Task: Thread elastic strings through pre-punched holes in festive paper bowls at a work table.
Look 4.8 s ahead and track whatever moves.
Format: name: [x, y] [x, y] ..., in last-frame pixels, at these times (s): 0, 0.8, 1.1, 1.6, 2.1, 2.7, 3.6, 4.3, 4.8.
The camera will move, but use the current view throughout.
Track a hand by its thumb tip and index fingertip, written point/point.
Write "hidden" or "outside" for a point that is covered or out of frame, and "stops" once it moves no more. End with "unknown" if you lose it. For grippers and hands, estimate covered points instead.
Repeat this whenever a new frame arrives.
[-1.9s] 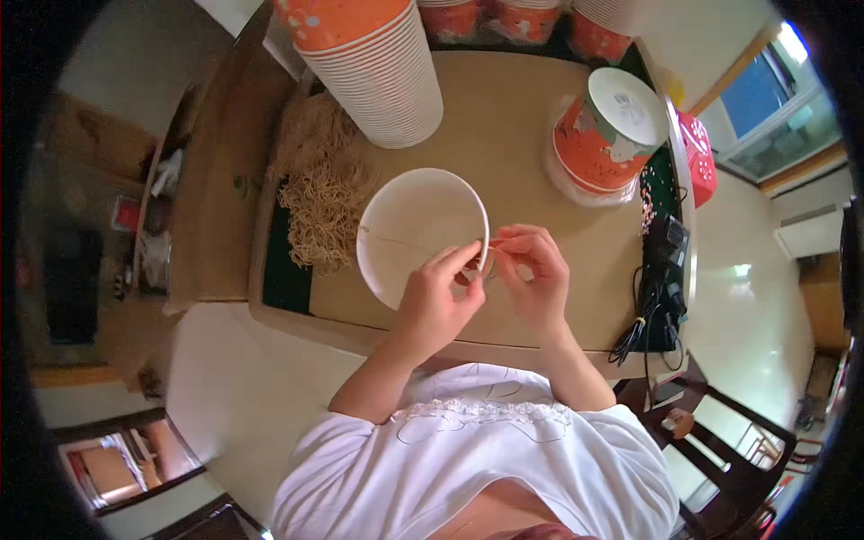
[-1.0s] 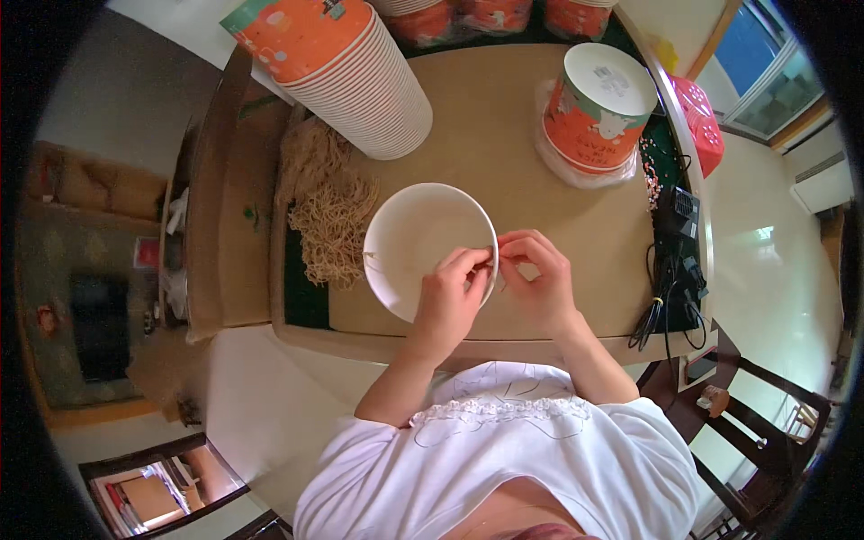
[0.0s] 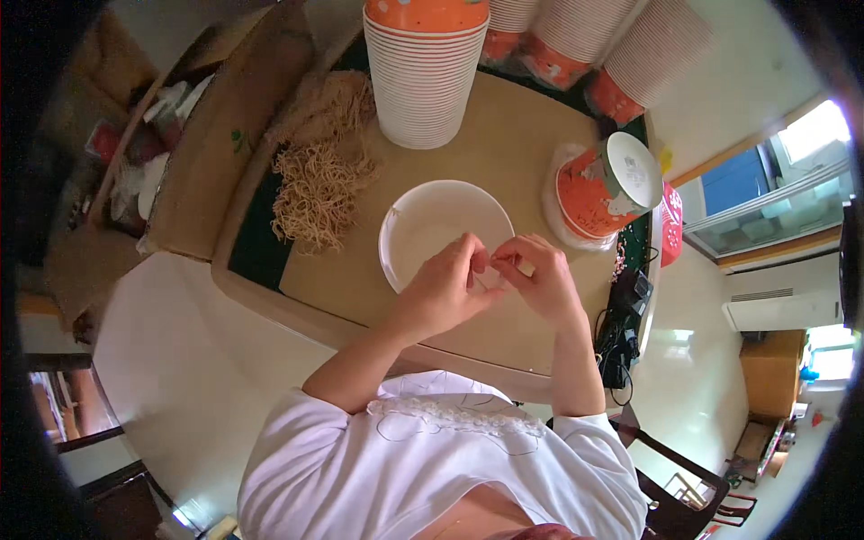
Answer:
orange festive paper bowl: [445, 242] [449, 246] [450, 244] [450, 242] [445, 249] [437, 240] [434, 242] [435, 242] [437, 258]
left hand: [499, 284]/[483, 259] [488, 277]/[491, 270] [480, 289]/[490, 285] [488, 280]/[496, 275] [498, 286]/[492, 285] [496, 249]/[501, 257] [479, 251]/[488, 238] [469, 244]/[469, 238] [471, 249]/[472, 242]
right hand: [498, 267]/[501, 260] [510, 250]/[507, 248] [510, 249]/[506, 249] [506, 255]/[502, 253] [515, 242]/[516, 236] [505, 261]/[508, 252] [492, 258]/[497, 253] stops

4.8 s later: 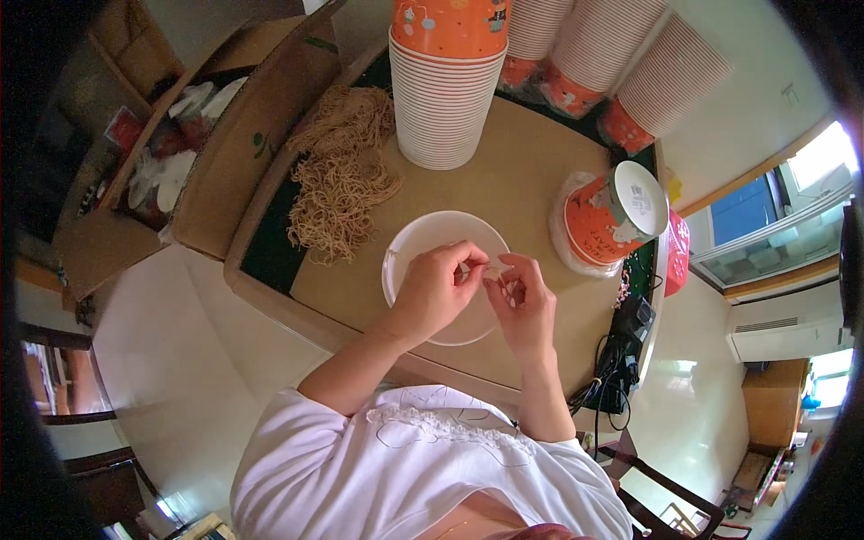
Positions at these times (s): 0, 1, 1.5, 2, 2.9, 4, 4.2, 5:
orange festive paper bowl: [447, 274] [438, 286] [443, 286] [443, 286] [441, 283] [452, 286] [456, 287] [465, 298]
tan elastic string: [493, 274] [486, 275] [493, 275] [485, 273] [482, 275] [479, 272] [488, 274] [470, 280]
left hand: [480, 268]/[481, 261] [478, 274]/[480, 269] [482, 273]/[487, 267] [479, 270]/[475, 268] [475, 271]/[470, 268] [471, 263]/[465, 263] [479, 277]/[474, 266] [392, 256]/[386, 263]
right hand: [494, 280]/[499, 274] [490, 286]/[492, 277] [489, 283]/[489, 276] [491, 284]/[493, 277] [484, 288]/[489, 280] [484, 283]/[488, 284] [490, 288]/[496, 284] [517, 306]/[524, 301]

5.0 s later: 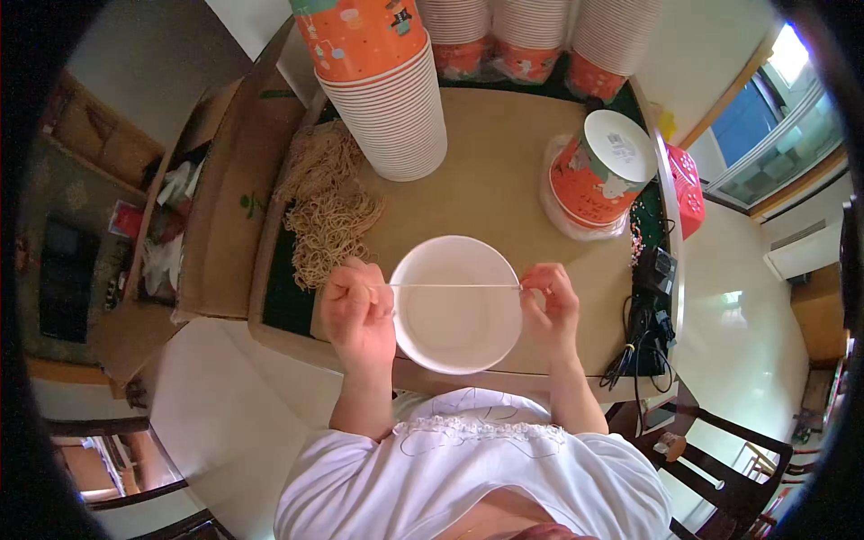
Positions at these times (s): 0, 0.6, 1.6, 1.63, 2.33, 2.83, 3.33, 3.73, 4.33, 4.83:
orange festive paper bowl: [456, 304] [449, 285] [465, 291] [464, 287] [479, 274] [482, 277] [505, 269] [628, 87] [603, 149] [600, 163]
tan elastic string: [456, 285] [378, 238] [521, 299] [520, 294] [512, 246] [539, 261] hidden hidden hidden hidden
left hand: [363, 287]/[363, 294] [359, 222]/[366, 220] [415, 260]/[417, 250] [413, 260]/[416, 250] [428, 262]/[432, 245] [434, 254]/[439, 246] [441, 252]/[444, 232] [567, 71]/[575, 50] [534, 159]/[549, 157] [527, 241]/[536, 238]
right hand: [521, 294]/[526, 288] [517, 280]/[519, 273] [514, 259]/[510, 252] [517, 257]/[512, 250] [527, 251]/[526, 240] [531, 233]/[524, 243] [559, 248]/[556, 236] [693, 113]/[700, 81] [618, 194]/[646, 165] [595, 110]/[596, 91]

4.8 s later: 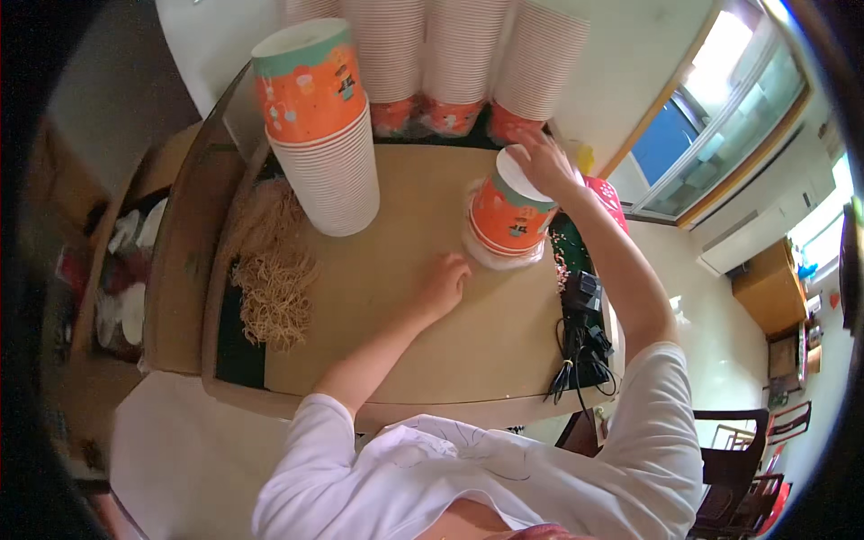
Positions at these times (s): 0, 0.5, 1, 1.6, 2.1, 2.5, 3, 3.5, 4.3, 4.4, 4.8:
orange festive paper bowl: [309, 82] [309, 82] [309, 82] [294, 47] outside [377, 297] [385, 375] [395, 342] [384, 319] stops
orange festive paper bowl: hidden hidden hidden [322, 123] outside [340, 147] [371, 293] [435, 191] [403, 212] stops
left hand: [457, 281]/[464, 277] [459, 295]/[464, 280] [443, 241]/[435, 207] [245, 76]/[271, 80] [148, 25]/outside [274, 266]/[255, 202] [357, 359]/[335, 331] [392, 382]/[368, 370] outside unknown
right hand: [511, 155]/[512, 137] [507, 169]/[508, 145] [468, 96]/[467, 70] [352, 31]/[350, 49] outside [467, 200]/[442, 158] [445, 304]/[439, 234] [527, 232]/[531, 229] [443, 254]/[439, 225] [452, 258]/[449, 226] [462, 276]/[458, 249]

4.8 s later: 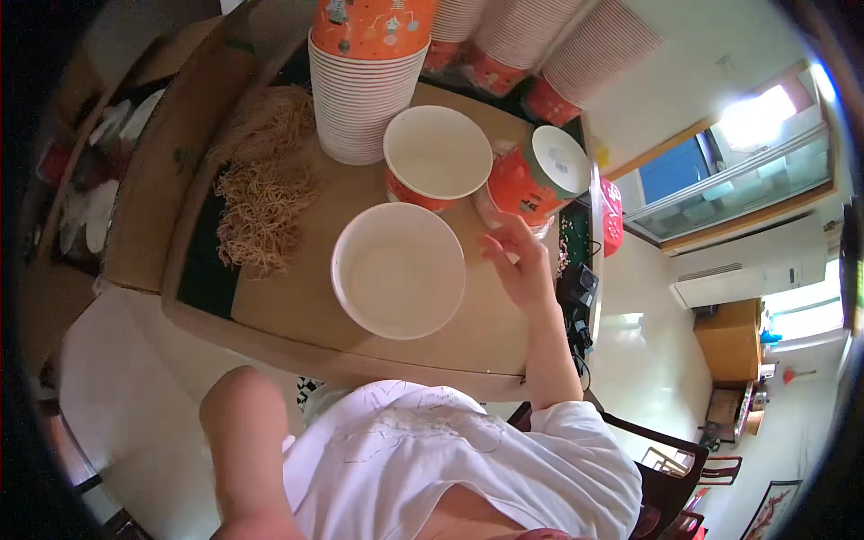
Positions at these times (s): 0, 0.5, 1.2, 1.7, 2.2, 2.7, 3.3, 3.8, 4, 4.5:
tan elastic string: hidden hidden hidden [204, 189] [266, 331] [389, 359] [412, 350] [421, 349] stops
right hand: [488, 242]/[491, 213] [494, 262]/[492, 242] [531, 266]/[527, 251] [520, 260]/[516, 248] [424, 361]/[425, 244] [397, 343]/[395, 332] [427, 321]/[430, 315] [426, 321]/[427, 316] [428, 321]/[428, 315] [435, 318]/[435, 317]

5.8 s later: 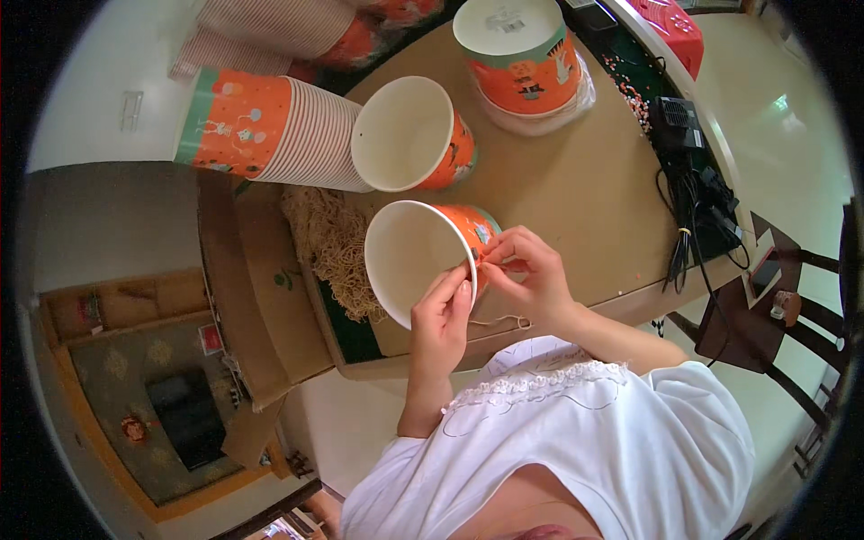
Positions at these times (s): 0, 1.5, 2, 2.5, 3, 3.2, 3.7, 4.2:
orange festive paper bowl: [429, 262] [446, 257] [441, 242] stops
tan elastic string: [502, 321] [489, 321] [483, 254] [467, 319] [479, 243] [483, 245] [476, 250] [486, 263]
left hand: [468, 288]/[469, 260] [480, 249]/[481, 245] [493, 278]/[490, 270] [471, 254]/[478, 259] [475, 246]/[482, 251] [480, 256]/[480, 254] [467, 267]/[465, 259] [461, 267]/[456, 266]
right hand: [486, 268]/[491, 261] [488, 258]/[484, 245] [491, 241]/[488, 239] [490, 256]/[482, 249] [492, 252]/[478, 244] [497, 253]/[480, 244] [490, 255]/[486, 251] [486, 263]/[482, 254]

